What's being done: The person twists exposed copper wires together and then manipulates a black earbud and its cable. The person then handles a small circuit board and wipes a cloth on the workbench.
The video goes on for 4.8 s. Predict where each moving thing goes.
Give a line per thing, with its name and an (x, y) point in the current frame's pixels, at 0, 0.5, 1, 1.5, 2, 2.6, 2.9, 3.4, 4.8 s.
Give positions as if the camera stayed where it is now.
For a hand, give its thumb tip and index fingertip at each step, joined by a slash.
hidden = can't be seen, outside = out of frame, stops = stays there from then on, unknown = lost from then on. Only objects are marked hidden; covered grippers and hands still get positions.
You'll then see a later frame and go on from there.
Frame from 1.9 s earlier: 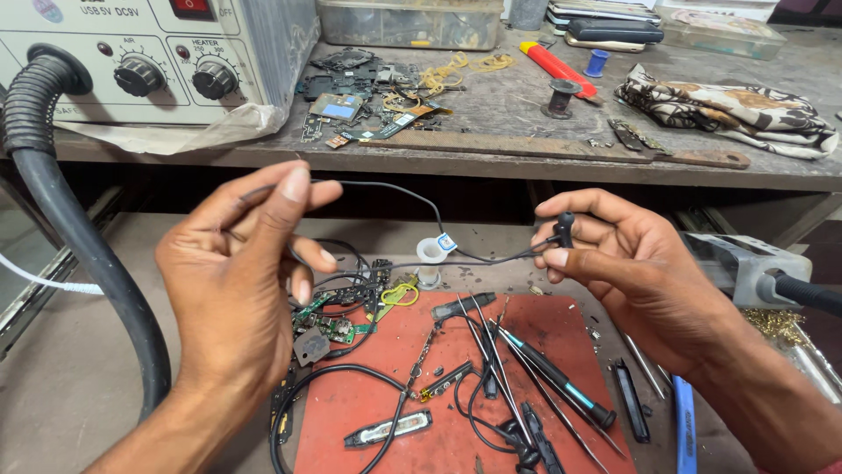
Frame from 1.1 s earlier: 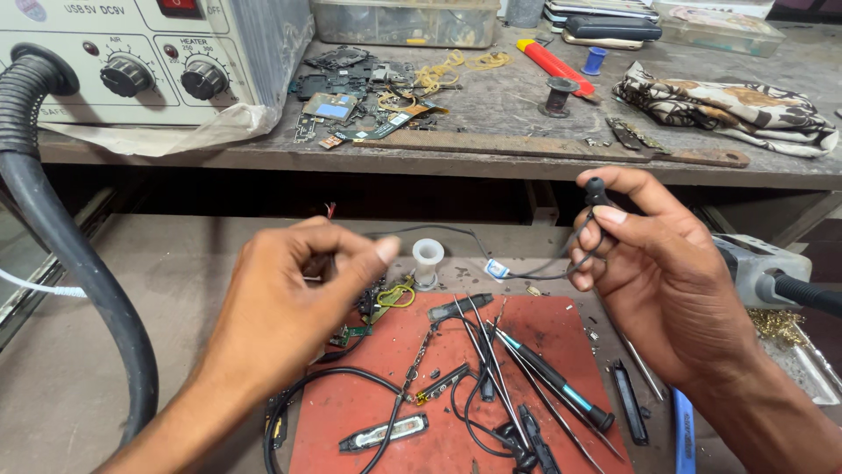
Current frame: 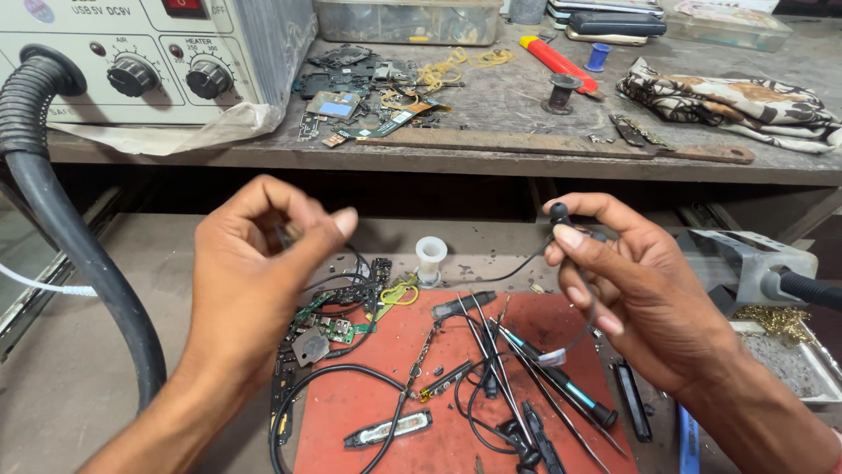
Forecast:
black earbud with blue-and-white tag on its cable: (559, 216) (504, 292) (477, 314) (471, 309) (458, 294) (444, 286) (430, 275) (439, 280) (451, 279)
black earbud with plain cable: (554, 233) (460, 308) (470, 334) (478, 336) (486, 319) (477, 317) (455, 319) (447, 359) (447, 359)
left hand: (344, 223)/(315, 234) (464, 333)/(484, 264) (467, 335)/(473, 308) (459, 331)/(472, 294) (447, 314)/(462, 284) (437, 306)/(446, 277) (422, 296)/(430, 262) (424, 298)/(437, 265) (443, 303)/(454, 267)
right hand: (571, 238)/(557, 219) (508, 318)/(472, 272) (509, 325)/(486, 302) (514, 321)/(493, 300) (495, 342)/(485, 303) (494, 339)/(480, 318) (470, 335)/(461, 306) (471, 339)/(455, 314) (466, 291)/(447, 321)

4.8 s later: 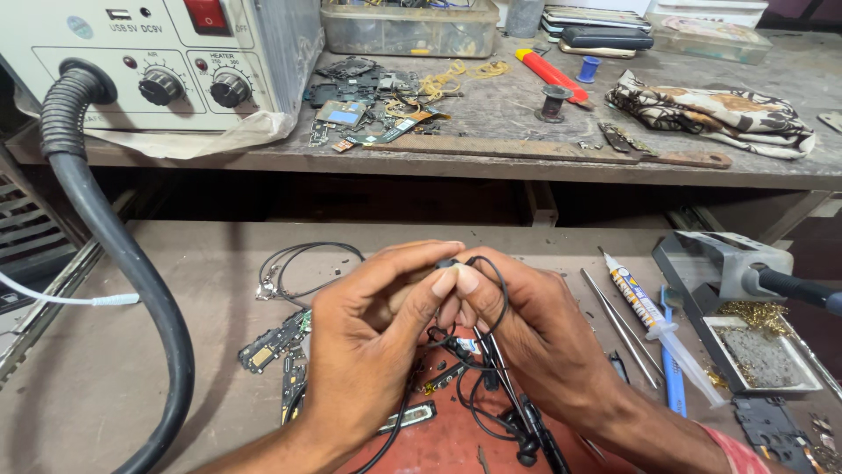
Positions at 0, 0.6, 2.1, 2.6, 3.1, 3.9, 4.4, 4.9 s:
black earbud with blue-and-white tag on its cable: (451, 265) (459, 262) (490, 265) (468, 245) (465, 248) (460, 259) (460, 266) (467, 278)
left hand: (445, 286)/(454, 254) (447, 267)/(461, 257) (472, 261)/(495, 262) (459, 248)/(483, 230) (450, 254)/(469, 234) (451, 270)/(461, 246) (447, 281)/(461, 251) (448, 293)/(459, 263)
right hand: (465, 275)/(448, 305) (464, 275)/(439, 278) (494, 278)/(472, 279) (473, 262)/(459, 286) (468, 270)/(445, 260) (477, 285)/(452, 260) (489, 281)/(460, 266) (487, 289)/(469, 273)

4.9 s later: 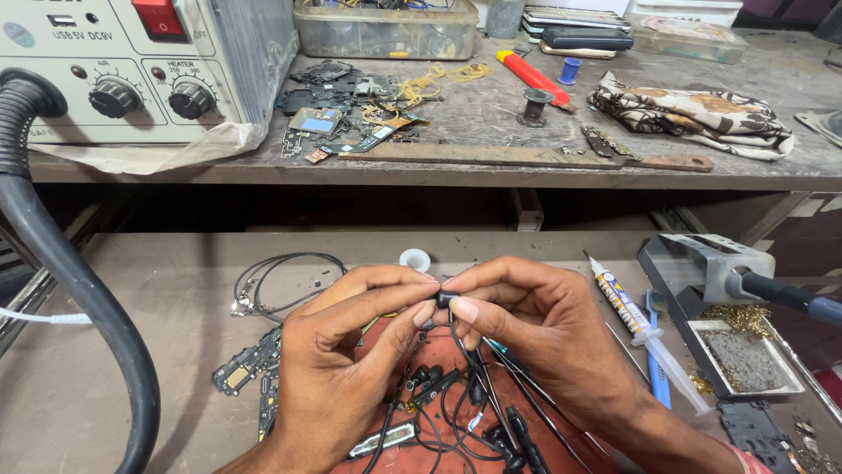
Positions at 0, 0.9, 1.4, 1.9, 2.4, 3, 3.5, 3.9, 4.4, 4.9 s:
left hand: (424, 316)/(434, 285) (421, 330)/(432, 299) (424, 333)/(435, 292) (415, 319)/(425, 290) (427, 328)/(428, 299) (424, 315)/(442, 290) (425, 317)/(444, 291) (424, 318)/(443, 289) (435, 329)/(444, 298) (445, 315)/(463, 298)
right hand: (465, 310)/(446, 293) (466, 311)/(446, 304) (472, 301)/(456, 312) (468, 313)/(436, 317) (462, 325)/(429, 341) (467, 306)/(436, 358) (464, 307)/(450, 356) (467, 303)/(451, 354) (478, 312)/(442, 343) (469, 288)/(444, 344)

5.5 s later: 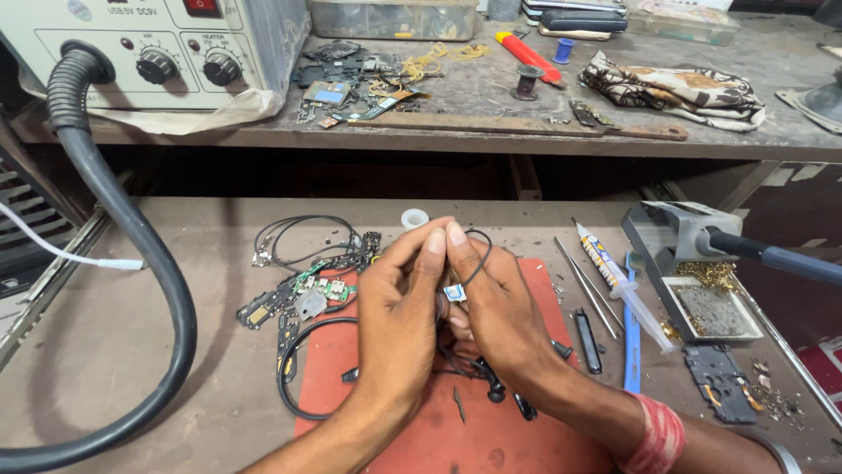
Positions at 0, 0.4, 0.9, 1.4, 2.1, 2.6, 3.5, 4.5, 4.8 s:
black earbud with blue-and-white tag on its cable: (466, 234) (461, 241) (455, 242) (454, 235) (452, 232) (454, 231) (465, 214) (453, 225) (451, 226)
left hand: (440, 238)/(462, 227) (427, 245)/(465, 238) (421, 248)/(464, 241) (415, 240)/(464, 229) (410, 235)/(466, 240) (412, 233)/(468, 241) (427, 219)/(476, 210) (435, 237)/(444, 218) (428, 240)/(422, 171)
right hand: (458, 233)/(430, 276) (449, 241)/(438, 282) (444, 245)/(438, 279) (441, 237)/(438, 278) (436, 237)/(432, 275) (437, 235)/(425, 276) (456, 219)/(432, 254) (464, 236)/(440, 254) (484, 220)/(441, 230)

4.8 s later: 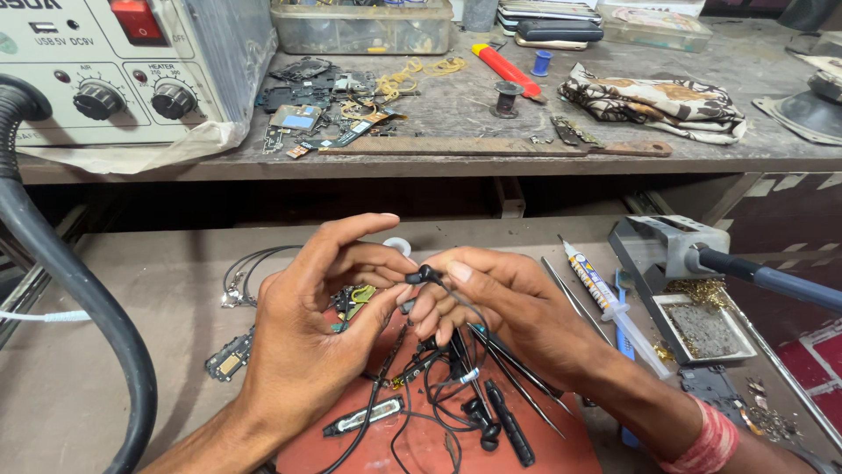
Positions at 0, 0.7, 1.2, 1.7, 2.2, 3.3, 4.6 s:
black earbud with blue-and-white tag on its cable: (424, 275) (430, 279) (468, 244) (513, 227) (518, 221) (463, 283) (464, 305)
black earbud with plain cable: (430, 345) (430, 345) (430, 345) (430, 345) (433, 350) (415, 296) (425, 304)
left hand: (398, 294)/(387, 220) (412, 299)/(430, 260) (417, 329)/(410, 335) (402, 348)/(440, 331) (418, 355)/(430, 341) (413, 315)/(425, 294) (419, 308)/(425, 309)
right hand: (459, 269)/(413, 278) (464, 267)/(430, 280) (488, 250)/(476, 242) (533, 217)/(523, 217) (535, 220)/(528, 208) (472, 296)/(463, 274) (449, 320)/(443, 312)

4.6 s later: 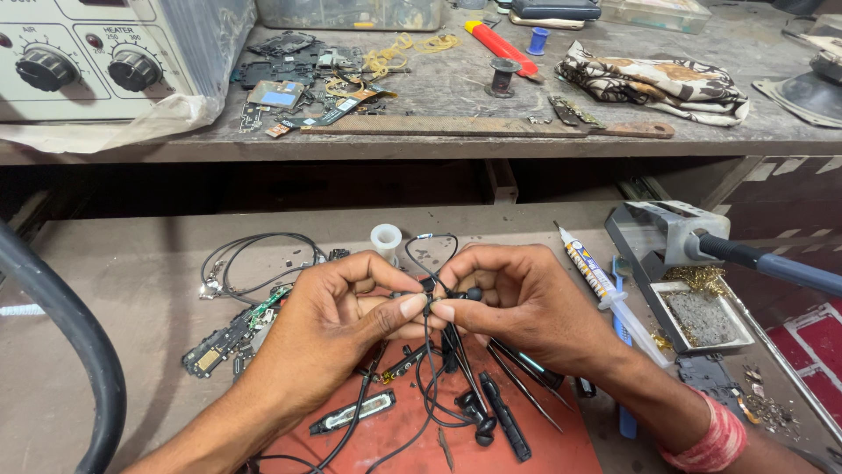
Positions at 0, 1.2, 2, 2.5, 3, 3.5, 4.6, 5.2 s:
black earbud with blue-and-white tag on its cable: (460, 294) (444, 283) (448, 296) (455, 291) (456, 304) (458, 296) (434, 322) (434, 319)
black earbud with plain cable: (420, 292) (414, 287) (425, 303) (419, 301) (428, 316) (436, 317) (441, 349) (436, 352)
left hand: (413, 297)/(419, 297) (401, 300)/(415, 285) (414, 302)/(424, 290) (425, 321)/(432, 270) (363, 252)/(379, 241) (347, 241)/(358, 233) (392, 282)/(403, 268) (388, 281)/(399, 269)
right hand: (445, 310)/(438, 301) (453, 298)/(431, 281) (446, 316)/(434, 291) (449, 312)/(435, 295) (439, 330)/(433, 316) (445, 314)/(440, 299) (436, 289)/(428, 290) (432, 283)/(413, 282)

